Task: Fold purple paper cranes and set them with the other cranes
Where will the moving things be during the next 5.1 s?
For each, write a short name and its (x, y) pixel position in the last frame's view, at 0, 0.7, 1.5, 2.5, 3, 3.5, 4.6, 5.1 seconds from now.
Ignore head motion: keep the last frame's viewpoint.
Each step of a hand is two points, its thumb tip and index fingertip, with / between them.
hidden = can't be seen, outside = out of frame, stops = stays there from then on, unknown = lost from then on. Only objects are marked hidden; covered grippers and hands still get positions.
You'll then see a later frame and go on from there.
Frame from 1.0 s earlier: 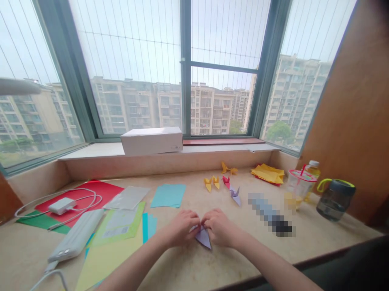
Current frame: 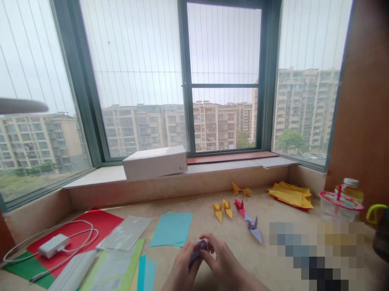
left hand: (204, 257)/(207, 248) (192, 240)/(199, 250) (203, 258)/(203, 242) (204, 257)/(206, 241) (198, 250)/(203, 238) (197, 247)/(201, 235) (203, 254)/(201, 236) (203, 255)/(203, 236)
right hand: (203, 253)/(199, 244) (210, 251)/(203, 245) (207, 258)/(200, 253) (206, 263)/(200, 245) (205, 266)/(199, 248) (207, 257)/(202, 244) (209, 253)/(204, 254) (208, 256)/(204, 257)

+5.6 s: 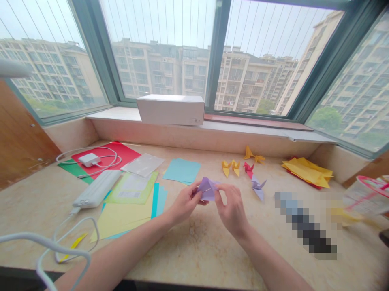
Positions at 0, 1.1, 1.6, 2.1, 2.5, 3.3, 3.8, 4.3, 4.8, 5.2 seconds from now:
partly folded purple origami paper: (208, 189) (211, 193) (209, 203) (209, 201) (207, 204) (209, 207) (208, 210) stops
left hand: (205, 191)/(209, 182) (205, 194)/(209, 187) (203, 203)/(214, 195) (206, 203)/(214, 188) (205, 198)/(213, 201) (209, 198)/(215, 211) (210, 200)/(208, 211) (209, 201)/(203, 211) (208, 204)/(206, 211) (209, 204)/(207, 209)
right hand: (218, 192)/(215, 191) (216, 189)/(217, 188) (213, 200)/(211, 193) (216, 199)/(215, 194) (216, 202)/(209, 202) (216, 198)/(211, 195) (214, 193)/(212, 190) (213, 193)/(211, 190) (214, 193)/(210, 190) (211, 194)/(209, 193)

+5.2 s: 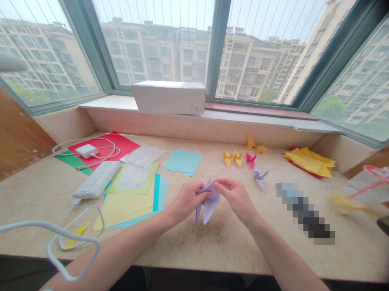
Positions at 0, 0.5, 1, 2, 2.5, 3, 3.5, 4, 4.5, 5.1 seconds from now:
partly folded purple origami paper: (209, 200) (212, 202) (214, 203) (207, 185) (206, 181) (209, 182) (212, 182) (216, 181) (214, 183) (217, 186)
left hand: (210, 194)/(209, 199) (213, 196)/(210, 201) (213, 198)/(210, 203) (203, 177)/(207, 184) (202, 174)/(206, 176) (205, 179)/(202, 171) (201, 179)/(207, 173) (200, 176)/(208, 178) (204, 179)/(208, 181) (208, 183)/(205, 196)
right hand: (213, 184)/(211, 183) (215, 183)/(213, 185) (219, 180)/(213, 185) (204, 194)/(205, 183) (215, 187)/(209, 176) (218, 185)/(214, 180) (225, 183)/(217, 180) (229, 183)/(221, 182) (229, 185)/(219, 187) (228, 183)/(222, 183)

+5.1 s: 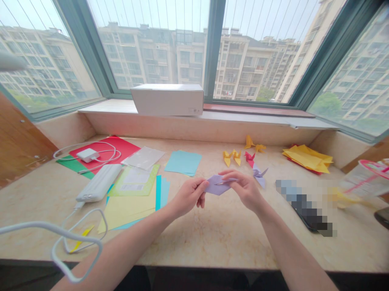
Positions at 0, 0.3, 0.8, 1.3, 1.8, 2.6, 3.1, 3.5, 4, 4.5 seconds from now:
partly folded purple origami paper: (217, 185) (217, 185) (219, 180) (218, 189) (215, 178) (222, 179) (223, 178) (224, 179) (224, 179) (219, 174)
left hand: (209, 182)/(206, 195) (210, 185)/(213, 190) (208, 181)/(214, 185) (214, 189)/(212, 202) (211, 184)/(208, 195) (215, 188)/(215, 203) (214, 187)/(214, 198) (214, 187)/(214, 199) (214, 187)/(214, 198) (206, 177)/(204, 189)
right hand: (228, 182)/(223, 182) (224, 177)/(220, 180) (228, 173)/(225, 176) (223, 182)/(220, 181) (220, 178)/(215, 181) (225, 174)/(221, 175) (235, 166)/(226, 170) (237, 166)/(232, 168) (239, 166)/(241, 167) (238, 166)/(236, 165)

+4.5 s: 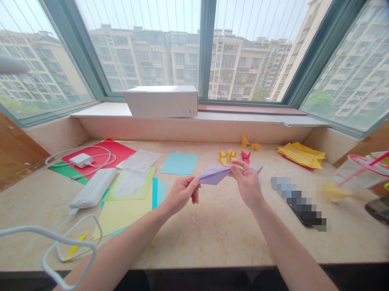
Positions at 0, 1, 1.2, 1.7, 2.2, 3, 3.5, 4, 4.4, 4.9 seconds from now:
partly folded purple origami paper: (215, 175) (206, 181) (206, 181) (205, 180) (206, 182) (207, 182) (207, 183) (208, 182) (204, 177) (203, 174)
left hand: (201, 178)/(200, 190) (202, 179)/(201, 189) (202, 179)/(201, 190) (200, 179)/(200, 188) (199, 182)/(200, 186) (199, 183)/(201, 187) (202, 184)/(204, 186) (204, 181)/(204, 180) stops
right hand: (232, 165)/(231, 165) (222, 175)/(219, 173) (222, 176)/(220, 174) (223, 174)/(222, 173) (221, 176)/(220, 174) (222, 176)/(221, 175) (223, 173)/(220, 175) (219, 176)/(218, 176) (212, 181)/(211, 178) (209, 184)/(207, 182)

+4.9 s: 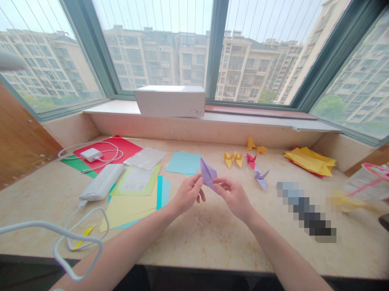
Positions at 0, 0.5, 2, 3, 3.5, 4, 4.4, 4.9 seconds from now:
partly folded purple origami paper: (208, 174) (208, 184) (210, 201) stops
left hand: (207, 178)/(211, 181) (211, 185)/(213, 184) (206, 208)/(206, 210) (204, 204)/(204, 209) (205, 207)/(203, 210) (207, 214)/(208, 208) (210, 222)/(212, 207) (212, 233)/(212, 209)
right hand: (214, 185)/(212, 183) (213, 184)/(214, 180) (214, 207)/(213, 210) (214, 203)/(217, 211) (216, 210)/(215, 213) (216, 198)/(215, 201) (213, 197)/(210, 197) (213, 197)/(210, 196)

